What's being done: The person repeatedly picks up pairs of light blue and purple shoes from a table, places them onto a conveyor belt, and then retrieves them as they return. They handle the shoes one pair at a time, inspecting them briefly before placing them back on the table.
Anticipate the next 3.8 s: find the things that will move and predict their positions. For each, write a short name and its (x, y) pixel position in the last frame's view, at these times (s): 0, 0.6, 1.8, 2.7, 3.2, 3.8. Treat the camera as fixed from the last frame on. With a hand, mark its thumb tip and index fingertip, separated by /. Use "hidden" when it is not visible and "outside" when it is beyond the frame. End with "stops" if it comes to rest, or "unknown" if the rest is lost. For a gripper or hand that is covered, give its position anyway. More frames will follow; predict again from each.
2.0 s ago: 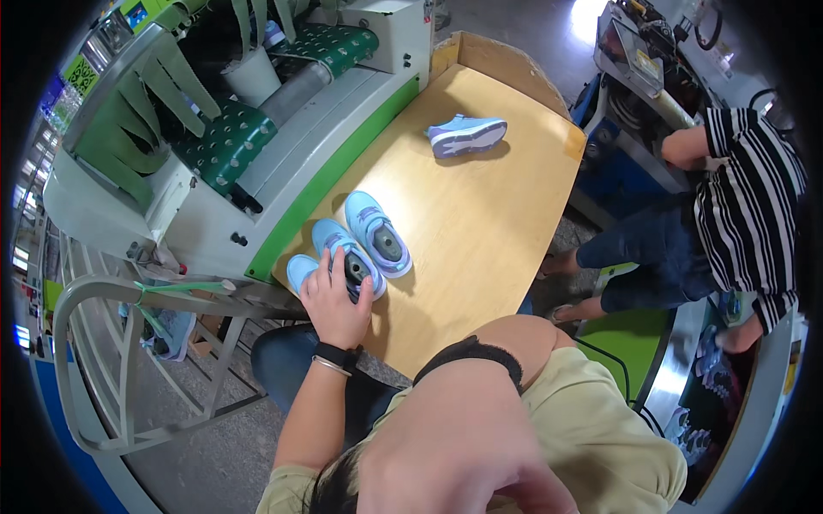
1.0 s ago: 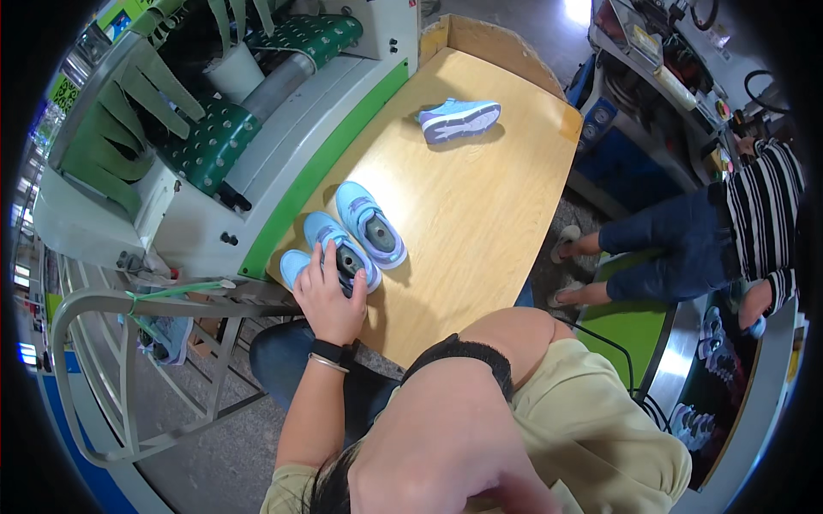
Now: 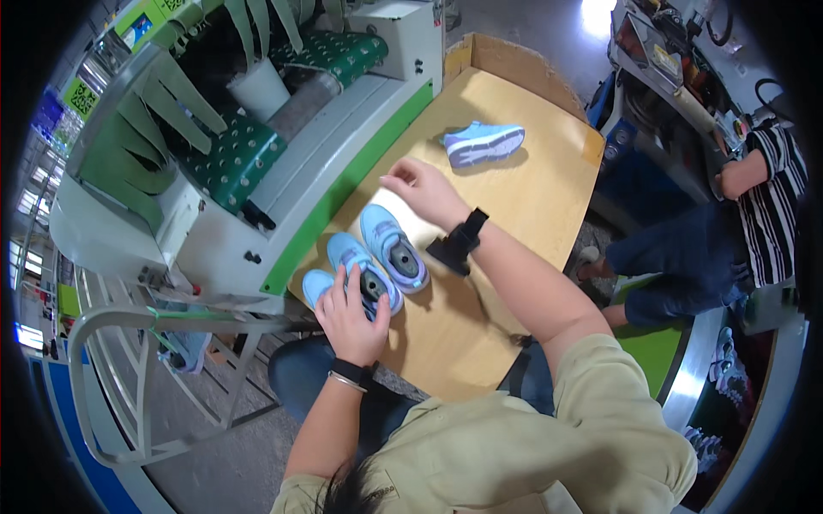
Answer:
light blue and purple shoe: (484, 144) (501, 179) (427, 226) (426, 208) (428, 216) (215, 135)
light blue and purple shoe: hidden (657, 180) (464, 116) (471, 222) (472, 220) (477, 201)
left hand: (381, 300)/(355, 267) (383, 301)/(357, 268) (384, 305)/(357, 271) (458, 236)/(418, 200) (420, 211)/(394, 190) (298, 179)/(244, 150)
right hand: (382, 181)/(392, 183) (486, 172)/(512, 158) (443, 123)/(447, 118) (471, 255)/(486, 212) (470, 256)/(488, 212) (488, 223)/(500, 187)

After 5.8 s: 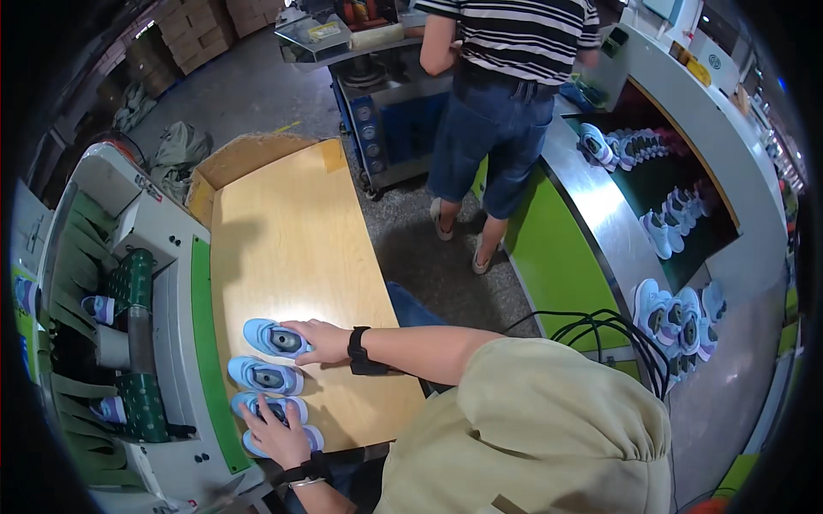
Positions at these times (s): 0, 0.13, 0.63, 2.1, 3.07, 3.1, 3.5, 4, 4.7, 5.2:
light blue and purple shoe: (266, 377) (266, 377) (266, 377) (266, 377) (266, 377) (266, 377) (266, 377) (266, 377) (174, 406) (163, 406)
light blue and purple shoe: (278, 339) (277, 339) (275, 342) (227, 421) (103, 409) stops
light blue and purple shoe: hidden hidden (273, 194) (258, 284) (84, 288) (83, 286) (92, 322) stops
light blue and purple shoe: hidden hidden hidden hidden (176, 143) (176, 143) (227, 274) (258, 256) (254, 391) (253, 382)
left hand: (288, 407)/(258, 398) (288, 407)/(257, 398) (294, 409)/(263, 399) (265, 402)/(222, 412) (292, 398)/(247, 389) (311, 402)/(269, 390) (312, 408)/(276, 396) (309, 406)/(274, 397) (189, 406)/(154, 420) (179, 406)/(148, 421)
right hand: (300, 365)/(283, 322) (299, 365)/(282, 322) (303, 364)/(284, 325) (300, 273)/(262, 260) (129, 280)/(110, 241) (117, 278)/(97, 240) (263, 323)/(241, 299) (273, 276)/(277, 244) (277, 379)/(251, 347) (290, 385)/(258, 353)

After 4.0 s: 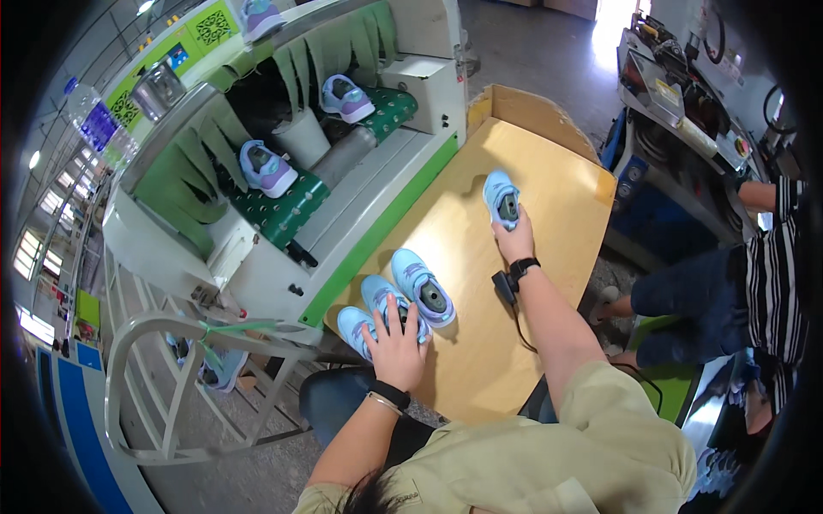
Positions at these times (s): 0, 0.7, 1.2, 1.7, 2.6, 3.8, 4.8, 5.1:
light blue and purple shoe: (423, 288) (337, 238) (313, 224) (372, 299) (380, 293) (380, 287) (255, 182) (255, 182)
light blue and purple shoe: (503, 200) (417, 294) (417, 284) (415, 280) (421, 280) stops
light blue and purple shoe: hidden hidden hidden hidden (516, 144) (462, 199) (346, 96) (334, 105)
left hand: (426, 338)/(411, 306) (366, 255)/(306, 229) (338, 239)/(287, 218) (379, 309)/(346, 284) (396, 314)/(359, 282) (397, 321)/(360, 288) (433, 306)/(401, 258) (434, 341)/(422, 307)
right hand: (493, 223)/(515, 204) (434, 299)/(441, 258) (429, 310)/(434, 265) (415, 309)/(419, 268) (417, 306)/(424, 266) (467, 214)/(457, 194) (377, 124)/(369, 77) (461, 291)/(449, 260)

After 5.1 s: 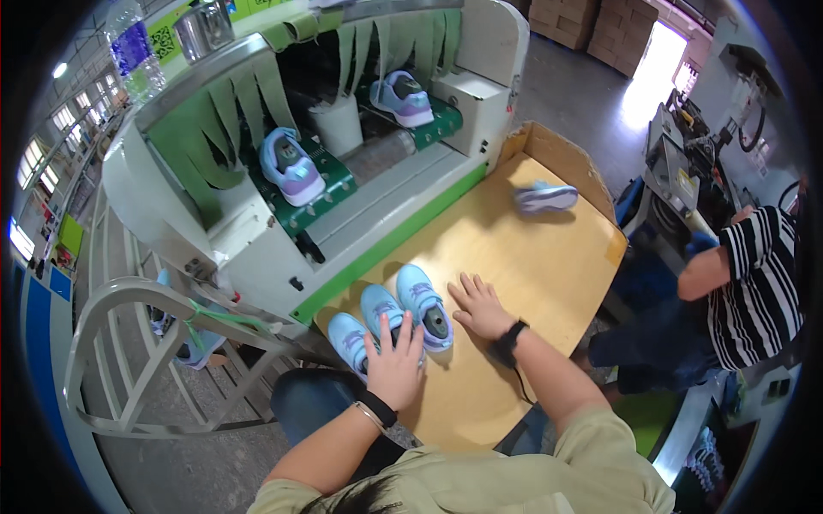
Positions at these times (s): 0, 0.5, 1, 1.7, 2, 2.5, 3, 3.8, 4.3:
light blue and purple shoe: (424, 307) (424, 307) (424, 307) (439, 302) (343, 193) (294, 163) (288, 145) stops
light blue and purple shoe: (545, 198) (497, 207) (506, 309) (498, 318) (499, 318) (496, 230) (385, 88) stops
light blue and purple shoe: hidden hidden hidden hidden hidden hidden (650, 268) (650, 268) (536, 194)
left hand: (421, 365)/(418, 328) (418, 365)/(418, 329) (447, 339)/(414, 295) (445, 313)/(419, 276) (373, 226)/(334, 179) (324, 153)/(266, 140) (424, 356)/(406, 314) stops
right hand: (455, 318)/(451, 285) (510, 221)/(529, 202) (526, 282)/(525, 271) (489, 350)/(515, 317) (495, 347)/(517, 319) (509, 246)/(527, 219) (413, 195)/(424, 146) (451, 198)/(457, 179) (551, 204)/(562, 193)

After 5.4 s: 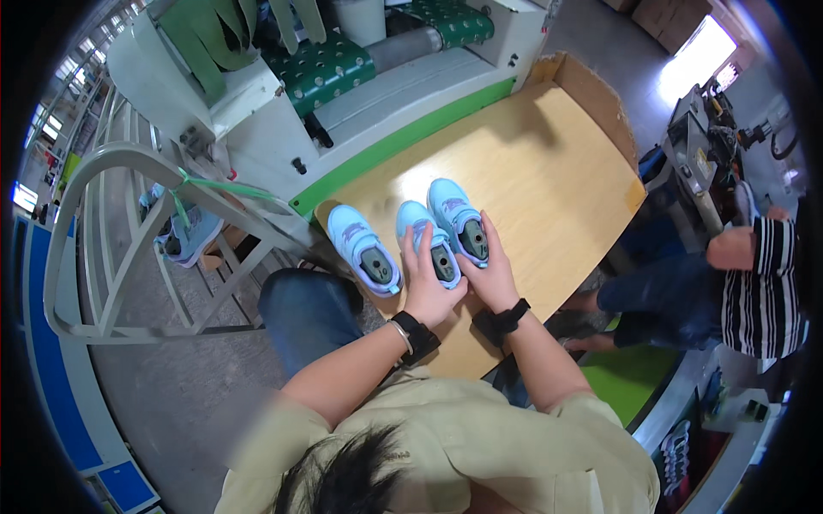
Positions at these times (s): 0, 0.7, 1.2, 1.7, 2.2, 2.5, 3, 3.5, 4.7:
light blue and purple shoe: (364, 251) (364, 251) (358, 250) (360, 252) (360, 247) (359, 248) (360, 247) (362, 244) (374, 227)
light blue and purple shoe: (428, 245) (314, 47) (304, 46) (304, 46) (304, 46) hidden hidden hidden hidden
light blue and purple shoe: (459, 222) (439, 9) (429, 13) hidden hidden hidden hidden hidden hidden
light blue and purple shoe: (769, 169) (769, 169) (448, 220) (454, 248) (408, 250) (409, 256) (423, 282) (442, 348) (449, 348)
light blue and purple shoe: hidden hidden hidden hidden hidden hidden hidden (606, 184) (540, 149)
left hand: (462, 277)/(424, 225) (349, 62)/(290, 38) (373, 272)/(335, 236) (384, 272)/(345, 230) (393, 286)/(348, 228) (392, 286)/(347, 228) (393, 288)/(350, 229) (394, 285)/(346, 223) (399, 274)/(356, 218)
right hand: (459, 258)/(482, 216) (449, 34)/(462, 4) (453, 237)/(443, 185) (470, 267)/(488, 240) (428, 284)/(425, 230) (422, 295)/(425, 241) (438, 317)/(439, 270) (463, 387)/(441, 332) (524, 145)/(561, 142)

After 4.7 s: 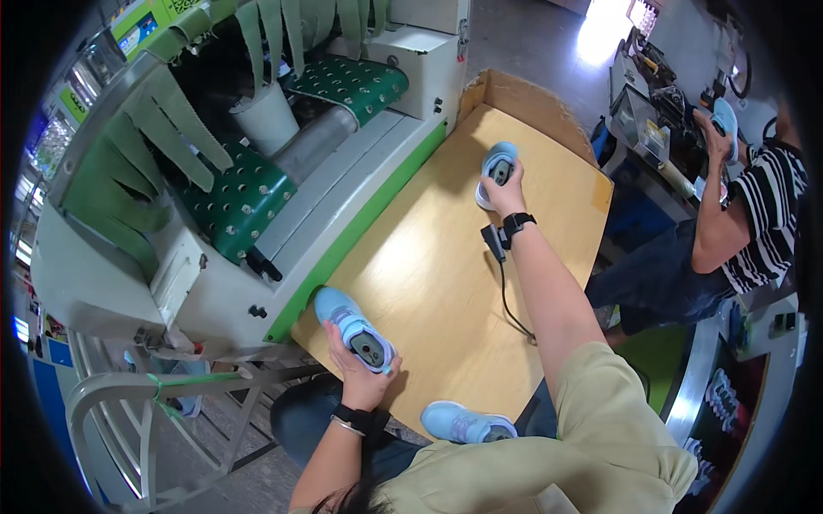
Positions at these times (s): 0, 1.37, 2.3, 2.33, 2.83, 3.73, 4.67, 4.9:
light blue and purple shoe: (498, 175) (379, 298) stops
left hand: (397, 361)/(334, 325) (374, 334)/(313, 301) (374, 335)/(312, 302) (374, 334)/(313, 302) (378, 337)/(317, 303) (374, 335)/(315, 303) (374, 338)/(317, 306) (387, 346)/(323, 308)

